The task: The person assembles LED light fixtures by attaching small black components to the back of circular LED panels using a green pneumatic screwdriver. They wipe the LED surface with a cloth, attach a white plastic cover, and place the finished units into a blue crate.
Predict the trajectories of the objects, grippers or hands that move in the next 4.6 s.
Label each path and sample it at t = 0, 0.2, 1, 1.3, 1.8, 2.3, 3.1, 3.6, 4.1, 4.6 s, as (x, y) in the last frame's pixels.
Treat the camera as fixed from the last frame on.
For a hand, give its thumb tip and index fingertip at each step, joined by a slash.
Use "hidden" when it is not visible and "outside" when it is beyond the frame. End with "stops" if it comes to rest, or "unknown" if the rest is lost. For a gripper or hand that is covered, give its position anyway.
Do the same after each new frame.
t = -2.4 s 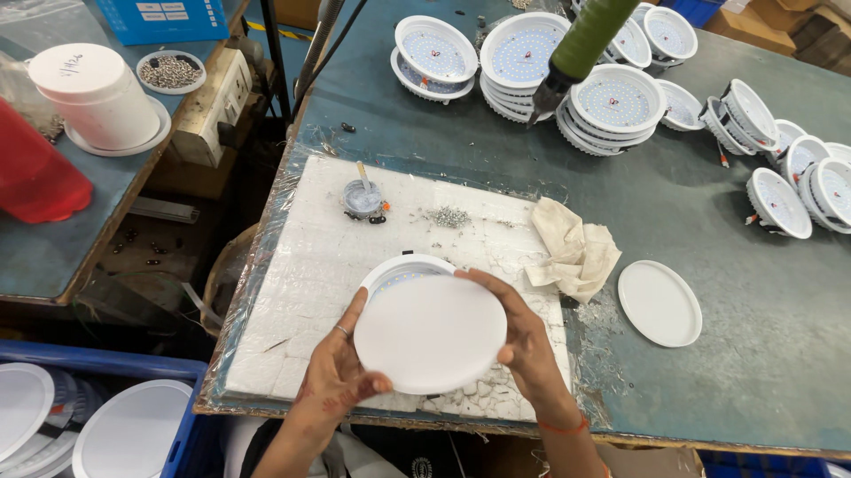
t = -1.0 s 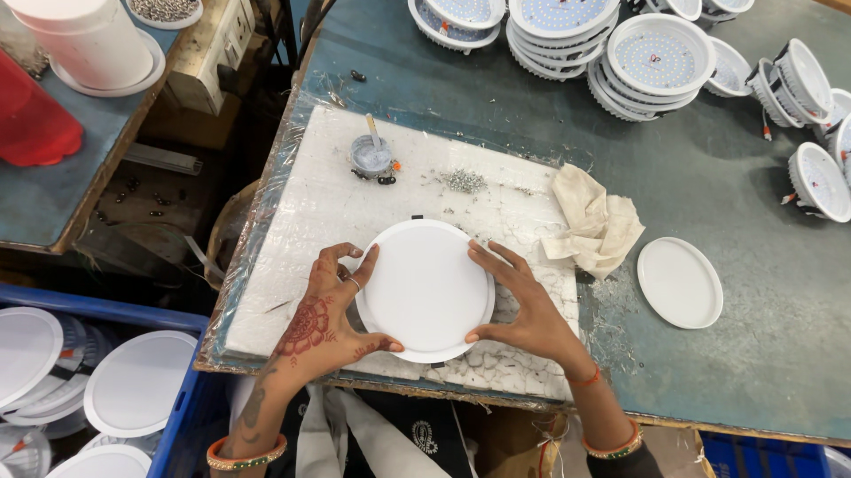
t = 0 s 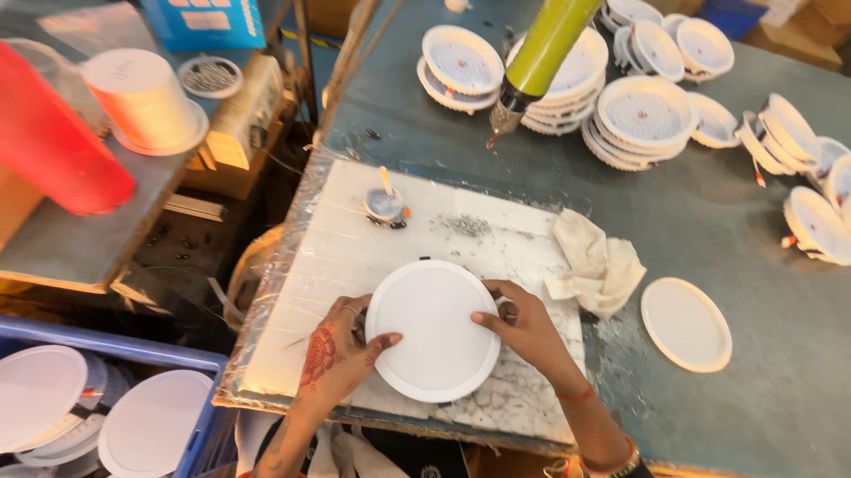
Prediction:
white round plastic cover: (433, 329) (442, 311) hidden hidden hidden hidden hidden hidden hidden hidden
round white LED panel housing with black clips: (433, 332) (442, 314) (457, 344) (460, 349) (460, 358) (446, 374) (447, 381) (449, 382) (457, 369) (457, 365)
green pneumatic screwdriver: (548, 46) (548, 46) (548, 46) (548, 46) (548, 46) (548, 46) (548, 46) (548, 46) (548, 46) outside
left hand: (403, 338)/(374, 299) (402, 331)/(383, 283) (466, 372)/(446, 303) (459, 379)/(446, 312) (454, 386)/(454, 312) (456, 402)/(474, 360) (460, 420)/(474, 381) (450, 400)/(478, 378) (466, 385)/(480, 358) (457, 391)/(466, 354)
right hand: (473, 316)/(478, 289) (489, 307)/(498, 272) (488, 358)/(487, 319) (495, 365)/(493, 326) (476, 381)/(477, 326) (491, 374)/(476, 370) (499, 313)/(473, 329) (451, 235)/(450, 234) (480, 178)/(485, 155) (518, 130)/(526, 104)

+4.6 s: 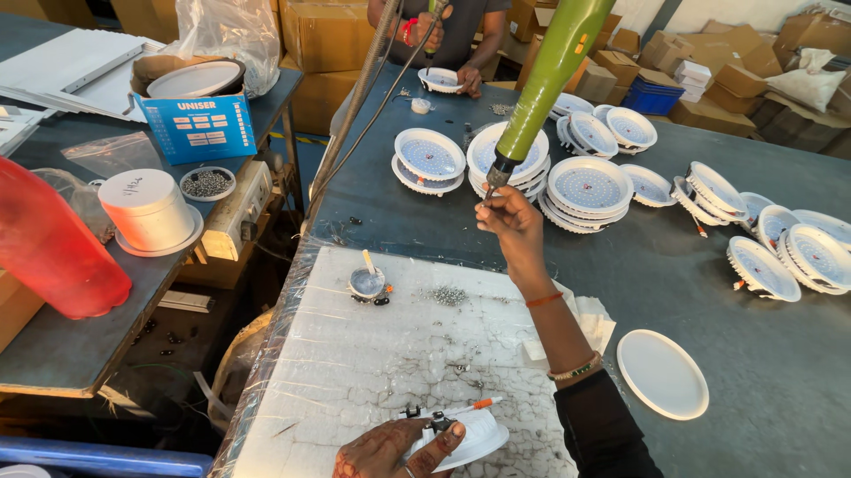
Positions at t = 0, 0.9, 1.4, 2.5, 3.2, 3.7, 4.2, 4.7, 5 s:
green pneumatic screwdriver: (552, 66) (492, 87) (511, 78) (545, 82) (664, 304) (645, 392) (639, 397) (637, 390) (639, 388)
left hand: (453, 468)/(457, 426) (459, 461)/(466, 429) (460, 462)/(465, 427) (452, 451)/(463, 416) (454, 462)/(471, 423) (457, 468)/(482, 429) (463, 460)/(488, 424) (469, 458)/(488, 418) (463, 458)/(484, 415)
right hand: (482, 209)/(486, 187) (435, 261)/(429, 238) (441, 256)/(439, 233) (560, 106)/(522, 99) (792, 307)/(675, 285) (747, 410)/(655, 369) (691, 388)/(637, 376) (688, 384)/(633, 369) (696, 377)/(646, 358)

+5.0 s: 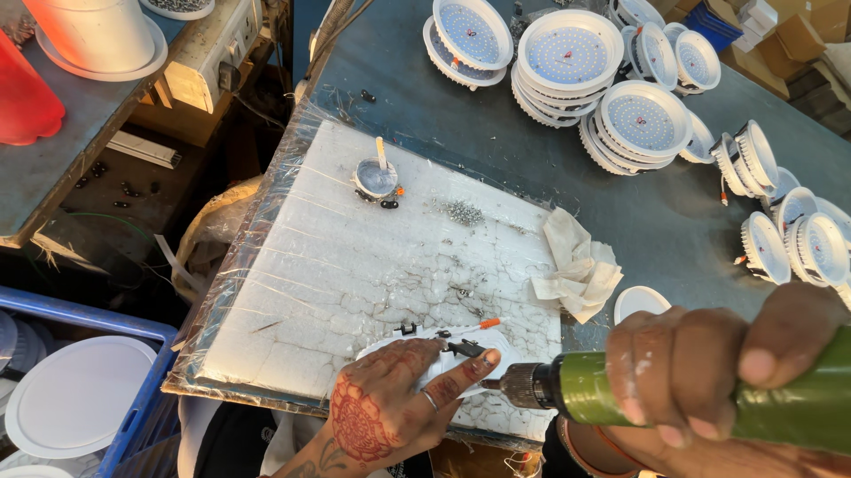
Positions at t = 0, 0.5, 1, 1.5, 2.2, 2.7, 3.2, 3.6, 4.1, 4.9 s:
green pneumatic screwdriver: (718, 388) (744, 327) (719, 62) (721, 53) (724, 32) outside outside (739, 10) (728, 1) outside
left hand: (453, 384)/(489, 352) (445, 381)/(482, 353) (439, 384)/(473, 350) (442, 384)/(472, 349) (451, 387)/(477, 352) (449, 380)/(471, 347) (449, 374)/(465, 346) (444, 379)/(463, 351) (448, 369)/(466, 351) (446, 366)/(461, 350)
right hand: (822, 404)/(759, 366) outside/(771, 298) (573, 221)/(563, 175) (542, 206)/(544, 164) (521, 204)/(539, 161) (495, 196)/(523, 154) (517, 191)/(546, 153) (522, 211)/(541, 172) (512, 206)/(536, 164) (545, 171)/(556, 158)

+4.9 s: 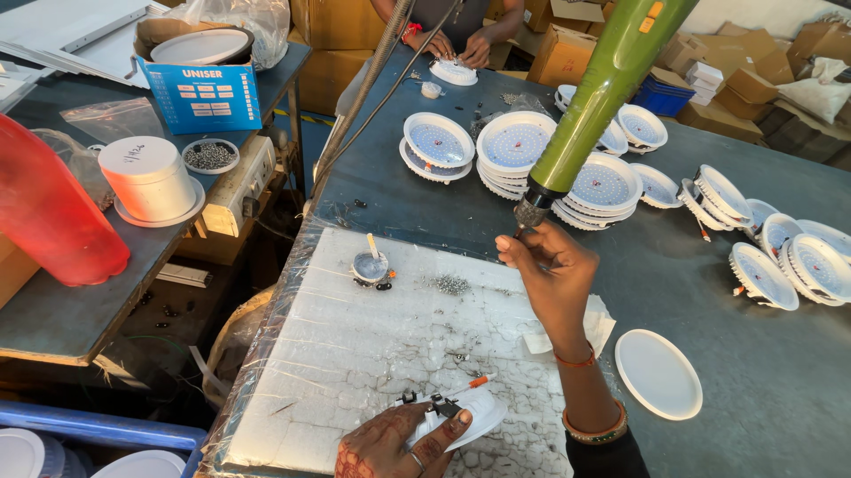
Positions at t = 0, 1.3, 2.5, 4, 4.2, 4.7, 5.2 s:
round white LED panel housing with black clips: (452, 418) (445, 414) (438, 421) (392, 380) (411, 402) (418, 413) (430, 418)
green pneumatic screwdriver: (605, 82) (682, 254) (585, 372) (576, 164) stops
left hand: (456, 434)/(466, 413) (449, 443)/(462, 401) (462, 432)/(483, 402) (339, 376)/(305, 335) (370, 418)/(298, 350) (403, 440)/(400, 396) (424, 448)/(420, 385)
right hand: (506, 239)/(513, 227) (805, 280)/(675, 226) (712, 394)/(675, 341) (438, 412)/(454, 369) (459, 420)/(456, 369) (443, 448)/(443, 384) (440, 451)/(449, 388)

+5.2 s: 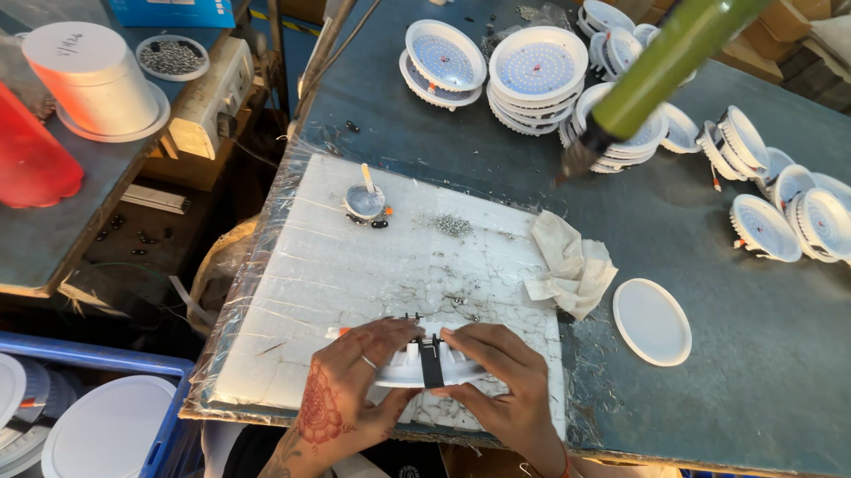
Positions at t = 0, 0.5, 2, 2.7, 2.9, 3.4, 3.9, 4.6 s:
round white LED panel housing with black clips: (425, 362) (430, 354) (431, 364) (415, 376) (420, 376) (425, 369) (425, 355) (431, 343)
green pneumatic screwdriver: (658, 69) (658, 69) (658, 69) (658, 69) (658, 69) (658, 69) (658, 69) outside
left hand: (418, 389)/(417, 329) (423, 387)/(440, 318) (424, 389)/(427, 336) (424, 408)/(420, 368) (422, 399)/(434, 371) (426, 400)/(437, 354) (431, 388)/(437, 345) (454, 373)/(445, 331)
right hand: (435, 394)/(448, 334) (467, 367)/(457, 328) (444, 405)/(439, 329) (449, 360)/(445, 372) (447, 356)/(444, 376) (472, 291)/(455, 296) (463, 250)/(461, 245) (476, 145)/(475, 114)

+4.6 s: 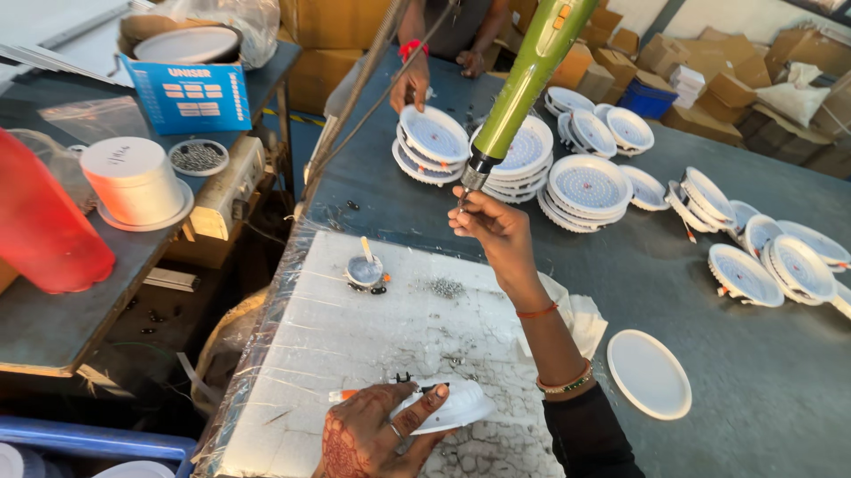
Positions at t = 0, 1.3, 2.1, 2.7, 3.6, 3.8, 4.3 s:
green pneumatic screwdriver: (532, 69) (578, 92) (585, 85) (594, 67) (577, 57) (613, 95) (693, 378)
left hand: (457, 436)/(444, 391) (460, 439)/(452, 395) (458, 439)/(452, 396) (457, 434)/(450, 396) (457, 426)/(454, 377) (457, 420)/(459, 374) (440, 433)/(463, 404)
right hand: (461, 216)/(458, 190) (458, 284)/(450, 264) (473, 283)/(471, 270) (489, 241)/(494, 223) (607, 44)/(560, 50) (667, 96)/(595, 88) (817, 389)/(674, 331)

